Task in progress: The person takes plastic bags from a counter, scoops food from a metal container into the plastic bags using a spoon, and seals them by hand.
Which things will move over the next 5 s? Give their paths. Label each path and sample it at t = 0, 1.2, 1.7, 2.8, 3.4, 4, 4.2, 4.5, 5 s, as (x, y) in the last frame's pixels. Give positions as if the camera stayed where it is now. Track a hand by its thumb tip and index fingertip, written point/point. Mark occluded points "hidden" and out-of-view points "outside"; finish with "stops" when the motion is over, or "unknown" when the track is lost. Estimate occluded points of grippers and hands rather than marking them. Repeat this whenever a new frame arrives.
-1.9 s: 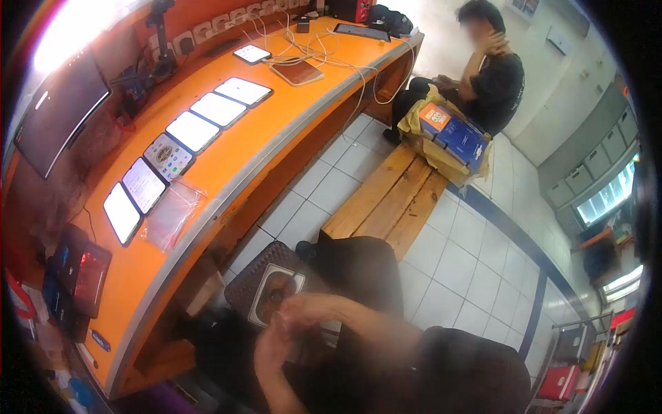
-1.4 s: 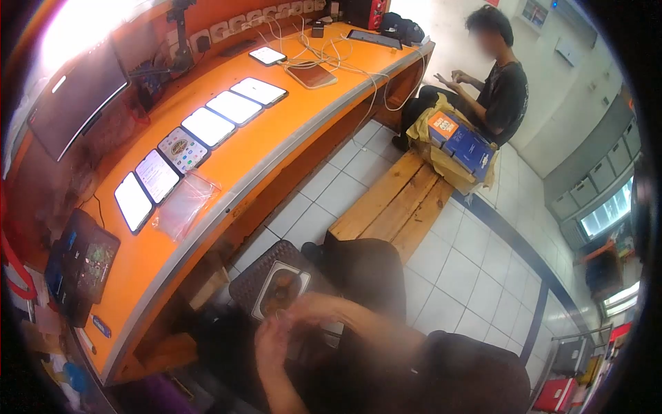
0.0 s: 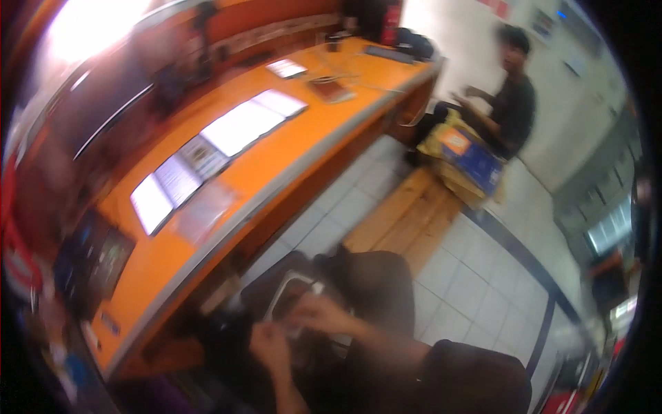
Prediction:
small clear zip bag: (283, 327) (296, 314) (292, 313) (288, 318) outside hidden hidden hidden hidden
red cloth: hidden hidden hidden hidden hidden hidden outside (256, 360) (227, 382)
left hand: (274, 324)/(273, 324) (277, 317)/(281, 316) (270, 319)/(274, 317) (271, 324)/(273, 324) outside unknown
right hand: (297, 320)/(294, 312) (295, 301)/(295, 300) (294, 301)/(293, 302) (288, 320)/(284, 294) (299, 303)/(296, 275) (289, 313)/(282, 291) (263, 351)/(254, 320) (257, 374)/(246, 343) (249, 382)/(237, 378)

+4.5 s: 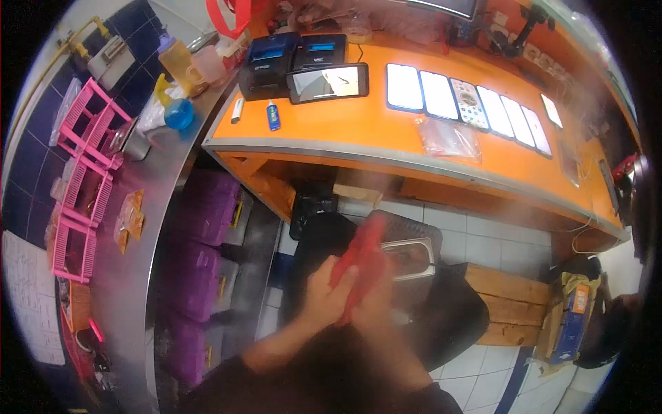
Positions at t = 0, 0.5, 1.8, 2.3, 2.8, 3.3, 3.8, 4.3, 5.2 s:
small clear zip bag: hidden hidden hidden hidden hidden (516, 180) (409, 290) (398, 295) (413, 303)
red cloth: (359, 264) (312, 253) (112, 329) stops
left hand: (351, 265)/(353, 264) (310, 254)/(315, 245) (363, 180)/(358, 154) (424, 141)/(421, 130) (424, 142)/(423, 131) (422, 142)/(420, 128) (408, 284)/(405, 278) (391, 290)/(391, 290) (402, 289)/(398, 288)
right hand: (344, 273)/(369, 246) (340, 272)/(329, 258) (478, 136)/(481, 139) (479, 137)/(478, 140) (471, 129)/(471, 137) (520, 173)/(519, 159) (411, 286)/(426, 275) (398, 294)/(408, 283) (411, 289)/(420, 281)

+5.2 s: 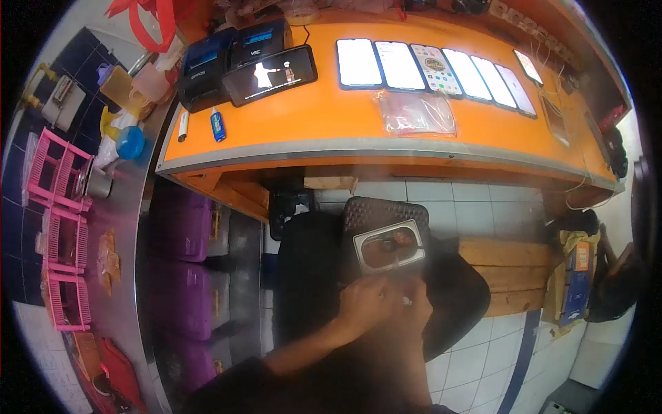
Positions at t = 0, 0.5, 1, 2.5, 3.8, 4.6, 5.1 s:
small clear zip bag: (403, 299) (398, 281) (392, 264) hidden (390, 278) (380, 276) (342, 264)
left hand: (389, 287)/(385, 286) (396, 296)/(394, 294) (385, 276)/(380, 274) (385, 282)/(380, 280) (382, 264)/(378, 273) (375, 259)/(373, 265) (328, 234)/(333, 241)
right hand: (400, 284)/(408, 274) (392, 291)/(389, 285) (400, 282)/(408, 277) (392, 274)/(416, 267) (401, 280)/(413, 266) (394, 283)/(400, 276) (434, 239)/(427, 238)

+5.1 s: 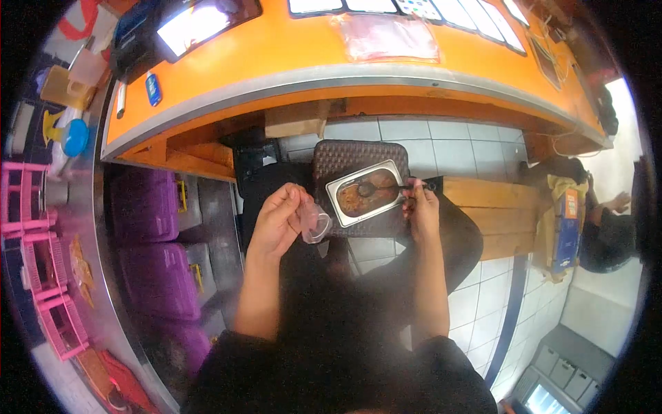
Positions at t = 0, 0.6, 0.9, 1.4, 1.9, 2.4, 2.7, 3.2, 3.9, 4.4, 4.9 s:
small clear zip bag: (313, 220) (312, 224) (316, 223) (332, 207) (344, 194) (351, 201) (348, 208) (357, 208) (352, 195) (328, 189) (329, 190)
black long-handled spoon: (393, 187) (374, 213) (376, 211) (390, 205) (397, 198) (397, 202) (385, 216) (377, 232) (422, 203) (368, 203) (376, 205)
left hand: (292, 187)/(300, 195) (293, 190)/(302, 196) (295, 191)/(307, 198) (308, 186)/(318, 193) (328, 180)/(332, 188) (345, 186)/(354, 190) (340, 184)/(352, 187) (344, 191)/(355, 193) (335, 184)/(347, 187) (313, 178)/(322, 178) (315, 179)/(324, 182)
right hand: (418, 181)/(409, 180) (371, 211)/(369, 211) (389, 206)/(377, 209) (417, 202)/(403, 202) (433, 200)/(419, 199) (429, 193)/(415, 195) (403, 217)/(398, 219) (385, 256)/(383, 243) (452, 218)/(439, 212) (381, 206)/(375, 206) (400, 203)/(387, 204)

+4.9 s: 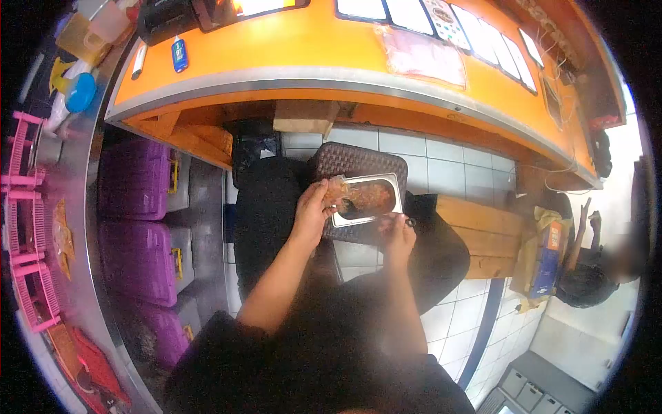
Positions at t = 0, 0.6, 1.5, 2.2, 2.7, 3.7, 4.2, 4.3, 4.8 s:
small clear zip bag: (336, 191) (339, 196) (354, 204) (357, 200) (350, 205) (371, 235) (372, 241) (370, 234) (369, 227)
black long-handled spoon: (376, 213) (406, 214) (400, 214) (414, 212) (388, 223) (390, 203) stops
left hand: (325, 178)/(331, 183) (330, 183)/(335, 187) (347, 191)/(354, 195) (338, 187)/(351, 190) (337, 191)/(351, 191) (365, 234)/(365, 231) (368, 236)/(371, 233) (367, 233)/(367, 230) (359, 214)/(358, 211)
right hand: (400, 214)/(387, 213) (441, 221)/(427, 218) (432, 216)/(418, 216) (446, 226)/(433, 221) (384, 231)/(385, 237) (379, 233)/(382, 234) (373, 239)/(378, 236) (370, 235)/(376, 233) (379, 225)/(386, 226)

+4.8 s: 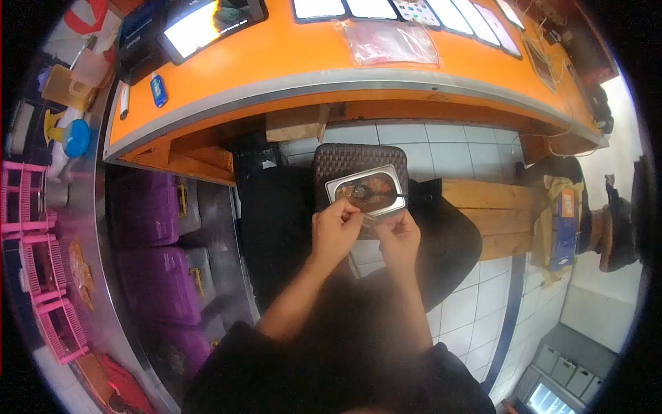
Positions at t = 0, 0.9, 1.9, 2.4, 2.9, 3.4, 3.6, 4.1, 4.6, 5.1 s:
small clear zip bag: (368, 223) (378, 225) (359, 222) (360, 229) (362, 234) (206, 223) (116, 270) (71, 275) stops
pack of clear plastic bags: (391, 43) (391, 43) (391, 43) (391, 43) (391, 43) (391, 43) (391, 43) (391, 43) (377, 41) (376, 39)
left hand: (356, 212)/(355, 208) (381, 219)/(379, 216) (364, 213)/(366, 214) (371, 219)/(369, 219) (360, 224)/(360, 222) (160, 226)/(168, 221) (82, 278)/(89, 274) (62, 298)/(57, 287) (290, 162)/(284, 150) (288, 161)/(283, 151)
right hand: (379, 220)/(385, 219) (396, 214)/(388, 214) (392, 224)/(385, 219) (390, 232)/(386, 224) (375, 232)/(374, 226) (412, 173)/(414, 172) (476, 62)/(474, 51) (428, 34)/(436, 47) (416, 39)/(428, 44) (442, 25)/(439, 26)

